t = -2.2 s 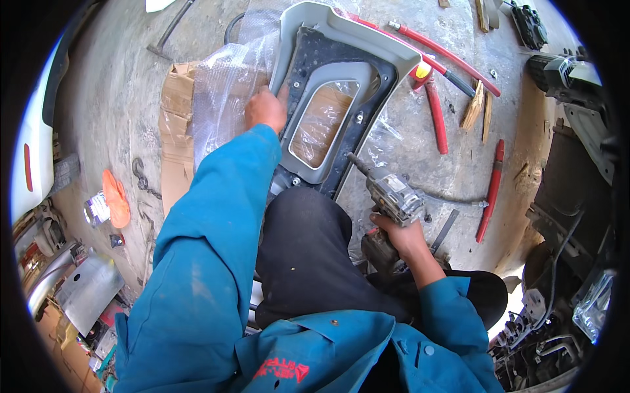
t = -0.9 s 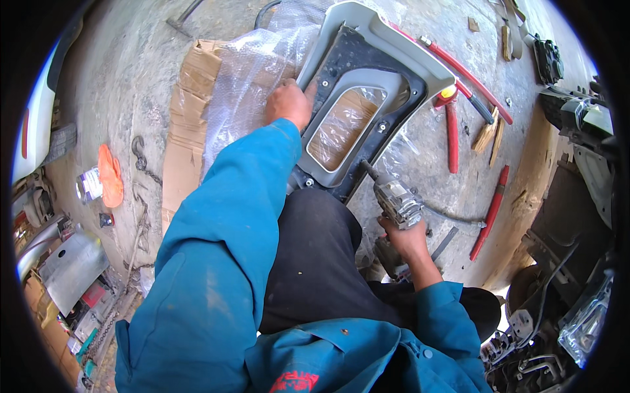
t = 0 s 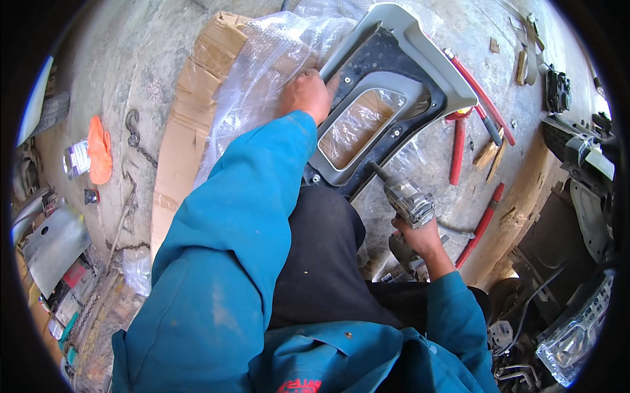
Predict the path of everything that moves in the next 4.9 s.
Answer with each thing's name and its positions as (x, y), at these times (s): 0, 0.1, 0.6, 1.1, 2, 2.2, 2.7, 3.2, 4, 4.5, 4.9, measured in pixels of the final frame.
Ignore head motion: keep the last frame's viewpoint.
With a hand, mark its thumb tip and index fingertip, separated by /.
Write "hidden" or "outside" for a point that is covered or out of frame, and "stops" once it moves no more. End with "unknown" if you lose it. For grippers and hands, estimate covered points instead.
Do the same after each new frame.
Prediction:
cordless impact wrench: (409, 206) (411, 205) (404, 195) (400, 184) (431, 247) (425, 256) (441, 264) (457, 248) (458, 185) (449, 164) (447, 158)
long gray vehicle bumper: (364, 118) (363, 120) (365, 116) (366, 119) (344, 123) stops
dark metal socket: (377, 169) (376, 170) (373, 167) (380, 177) (398, 204) (379, 217) (385, 222) (389, 217) (444, 138) (435, 119) (433, 113)
left hand: (337, 78)/(312, 82) (337, 77)/(313, 81) (335, 78)/(312, 83) (335, 80)/(313, 84) (300, 141)/(307, 126) (330, 169)/(339, 156) (362, 205)/(374, 192) (366, 213)/(386, 200) (428, 118)/(436, 122) (421, 115)/(419, 102) (420, 114)/(419, 102)
right hand: (393, 222)/(398, 208) (394, 221)/(398, 205) (404, 209)/(408, 196) (418, 184)/(417, 177) (435, 262)/(442, 242) (425, 274)/(430, 249) (437, 281)/(444, 266) (430, 275)/(436, 247) (435, 190)/(437, 185) (426, 169)/(430, 164) (425, 166)/(432, 158)

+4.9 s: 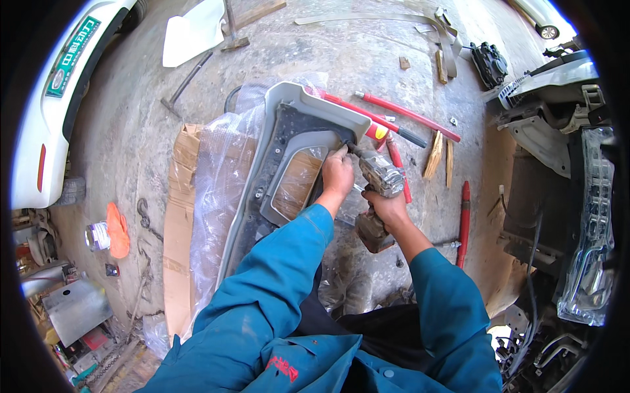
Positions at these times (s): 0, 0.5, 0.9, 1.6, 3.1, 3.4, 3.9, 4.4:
cordless impact wrench: (381, 180) (391, 172) (391, 172) (389, 166) (374, 154) (368, 151) (372, 150) (381, 147)
long gray vehicle bumper: (281, 172) (276, 174) (274, 178) (273, 182) (276, 184) (278, 183) (294, 176) (266, 206)
left hand: (349, 154)/(347, 145) (353, 161)/(340, 142) (355, 156)/(341, 144) (355, 157)/(343, 148) (357, 159)/(345, 149) (357, 159)/(346, 148) (291, 180)/(279, 166) (243, 272)/(223, 262)
right hand: (363, 194)/(368, 186) (375, 189)/(377, 181) (380, 188)/(383, 177) (396, 183)/(399, 176) (394, 169)/(389, 150) (388, 158)/(386, 145) (386, 152)/(389, 145) (391, 164)/(389, 151)

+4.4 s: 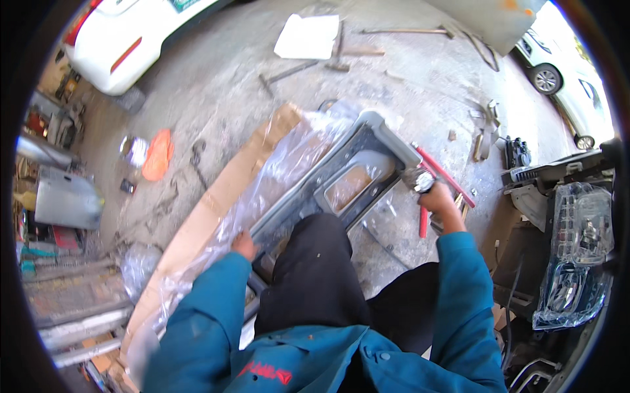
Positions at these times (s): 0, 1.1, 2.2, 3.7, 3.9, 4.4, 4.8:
cordless impact wrench: (419, 182) (395, 279) (382, 287) stops
long gray vehicle bumper: (305, 201) (297, 221) (303, 222) (303, 226) (301, 222) (280, 211) (263, 245)
dark metal socket: hidden (367, 196) (367, 196) (378, 201) (387, 220) hidden hidden
left hand: (258, 248)/(244, 232) (245, 238)/(229, 226) (241, 241)/(233, 229) (243, 243)/(234, 232) (243, 241)/(233, 231) (228, 233)/(218, 226) (239, 297)/(227, 278)
right hand: (420, 199)/(420, 191) (394, 295)/(403, 286) (380, 231)/(380, 227) (389, 200)/(385, 199) (396, 214)/(392, 217) (381, 228)/(379, 229) (368, 230)/(370, 234)

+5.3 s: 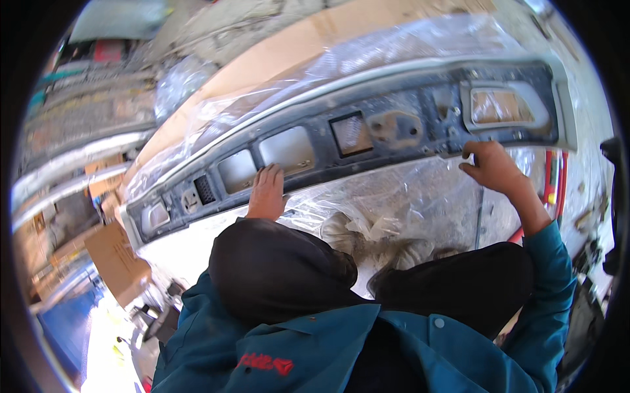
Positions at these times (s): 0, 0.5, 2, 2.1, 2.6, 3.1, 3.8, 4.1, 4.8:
long gray vehicle bumper: (310, 147) (292, 144) (277, 114) (277, 115) (279, 110) (280, 107) (312, 90) (317, 89) (315, 113)
long metal socket: hidden hidden (239, 258) (238, 259) (240, 246) hidden hidden hidden hidden
clear plastic sheet: (379, 201) (379, 201) (379, 201) (379, 201) (379, 201) (260, 225) (250, 245) (250, 252) (287, 216)
left hand: (287, 197)/(281, 169) (298, 236)/(278, 217) (239, 253)/(236, 253) (238, 257)/(236, 256) (244, 247)/(241, 246) (258, 242)/(267, 239) (209, 233)/(213, 227) (233, 248)/(230, 251) (308, 189)/(303, 188)
right hand: (464, 168)/(468, 160) (379, 163)/(375, 147) (369, 157)/(357, 128) (368, 158)/(356, 129) (370, 157)/(357, 129) (368, 157)/(355, 127) (365, 157)/(355, 129) (367, 156)/(358, 127) (365, 162)/(356, 131)

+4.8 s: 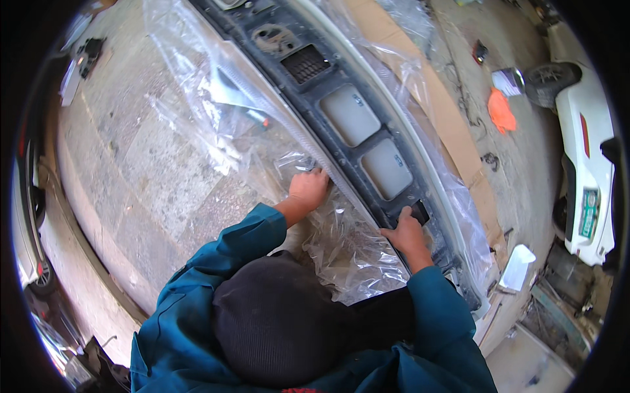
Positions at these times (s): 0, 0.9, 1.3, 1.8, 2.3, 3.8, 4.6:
cordless impact wrench: hidden hidden hidden hidden hidden (312, 322) (385, 354)
long gray vehicle bumper: (359, 142) (349, 138) (357, 140) (434, 248) stops
long metal socket: hidden hidden hidden (487, 289) (461, 340) hidden (429, 305)
left hand: (327, 184)/(321, 176) (308, 183)/(302, 181) (346, 151)/(335, 167) (477, 257)/(468, 265) (460, 318)/(446, 334) (430, 243)/(427, 236) (425, 310)/(428, 300)
right hand: (382, 231)/(404, 216) (376, 231)/(400, 215) (392, 211)/(407, 211) (518, 310)/(506, 309) (482, 354)/(472, 346) (300, 325)/(316, 333) (376, 352)/(379, 347)

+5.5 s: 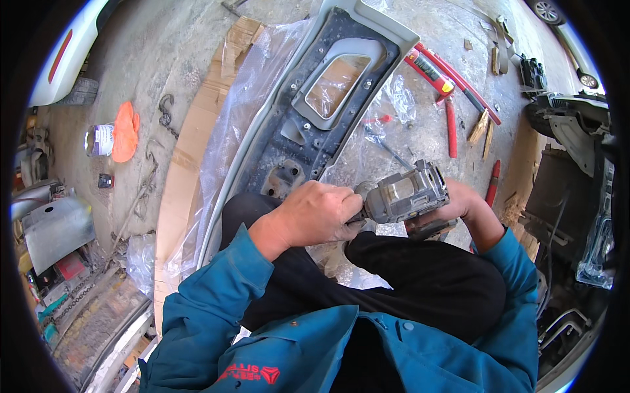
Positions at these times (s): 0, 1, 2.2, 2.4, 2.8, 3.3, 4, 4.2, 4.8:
cordless impact wrench: (408, 197) (409, 174) (371, 141) (346, 118) (328, 89) (311, 79) (316, 74) (313, 76) (305, 83)
long gray vehicle bumper: (290, 157) (290, 157) (290, 157) (290, 157) (290, 157) (290, 157) (273, 184) stops
long metal socket: (356, 215) (351, 167) (315, 133) (296, 115) (289, 105) (281, 109) (293, 107) (290, 108) (285, 109)
left hand: (353, 228)/(346, 211) (281, 162)/(278, 158) (292, 127)/(299, 129) (284, 121)/(292, 119) (292, 118)/(296, 111) (290, 125)/(291, 119) (240, 150)/(241, 155) stops
right hand: (415, 229)/(407, 209) (402, 202)/(393, 182) (359, 162)/(356, 153) (336, 135)/(335, 127) (322, 107)/(321, 99) (319, 100)/(316, 92) (331, 87)/(327, 81) (328, 86)/(322, 80) (314, 80)/(313, 77)

